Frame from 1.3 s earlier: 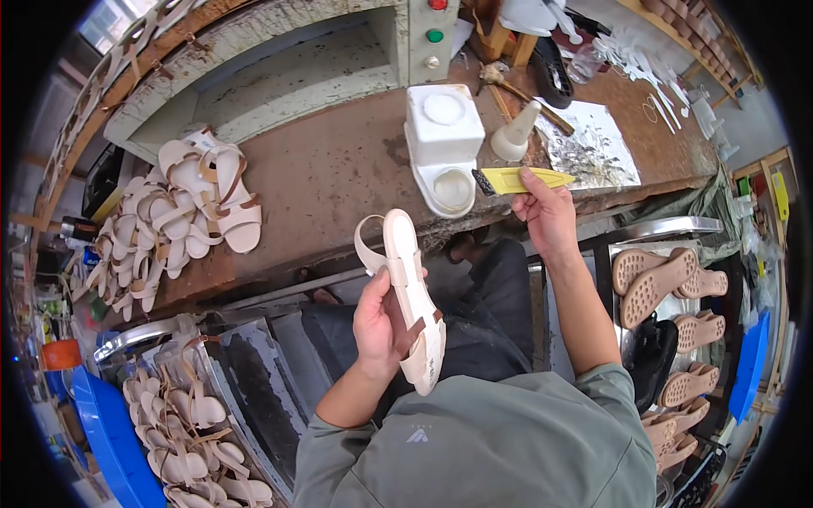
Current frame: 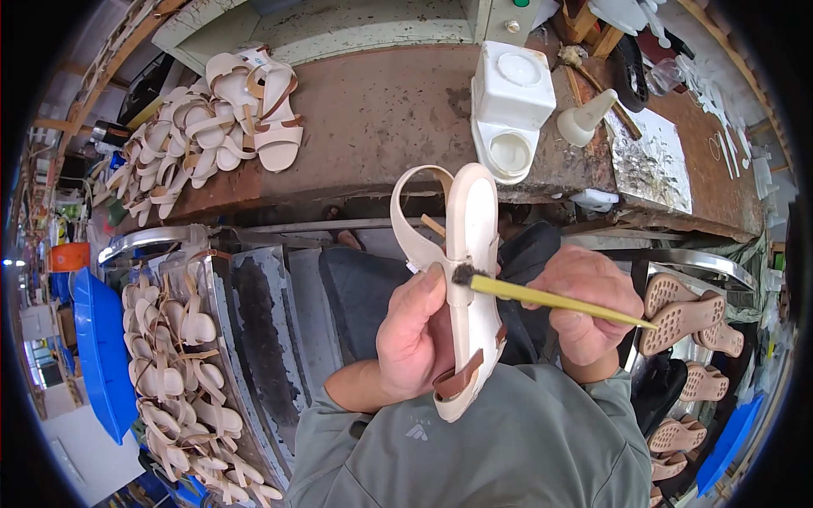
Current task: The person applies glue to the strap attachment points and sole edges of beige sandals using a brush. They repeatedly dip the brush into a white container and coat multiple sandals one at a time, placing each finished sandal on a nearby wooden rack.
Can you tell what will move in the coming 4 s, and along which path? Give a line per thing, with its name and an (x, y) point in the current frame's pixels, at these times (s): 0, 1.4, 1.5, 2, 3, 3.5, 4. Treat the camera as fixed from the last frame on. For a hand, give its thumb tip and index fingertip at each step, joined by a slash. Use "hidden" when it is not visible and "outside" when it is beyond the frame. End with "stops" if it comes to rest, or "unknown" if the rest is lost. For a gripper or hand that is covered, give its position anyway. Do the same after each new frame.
beige sandal with brown strap: (467, 290) (475, 290) (473, 288) (476, 291) (474, 290) (474, 300) (483, 309)
yellow-handled glue brush: (549, 300) (557, 341) (556, 346) (561, 375) (575, 353) (586, 310) (574, 355)
left hand: (422, 271)/(481, 245) (426, 261)/(476, 228) (421, 259)/(474, 225) (420, 262)/(473, 224) (428, 267)/(481, 231) (423, 292)/(481, 260) (434, 296)/(493, 254)
right hand: (544, 314)/(552, 288) (541, 348)/(558, 334) (544, 356)/(558, 340) (549, 383)/(560, 367) (562, 358)/(572, 342) (572, 316)/(580, 300) (565, 360)/(581, 342)

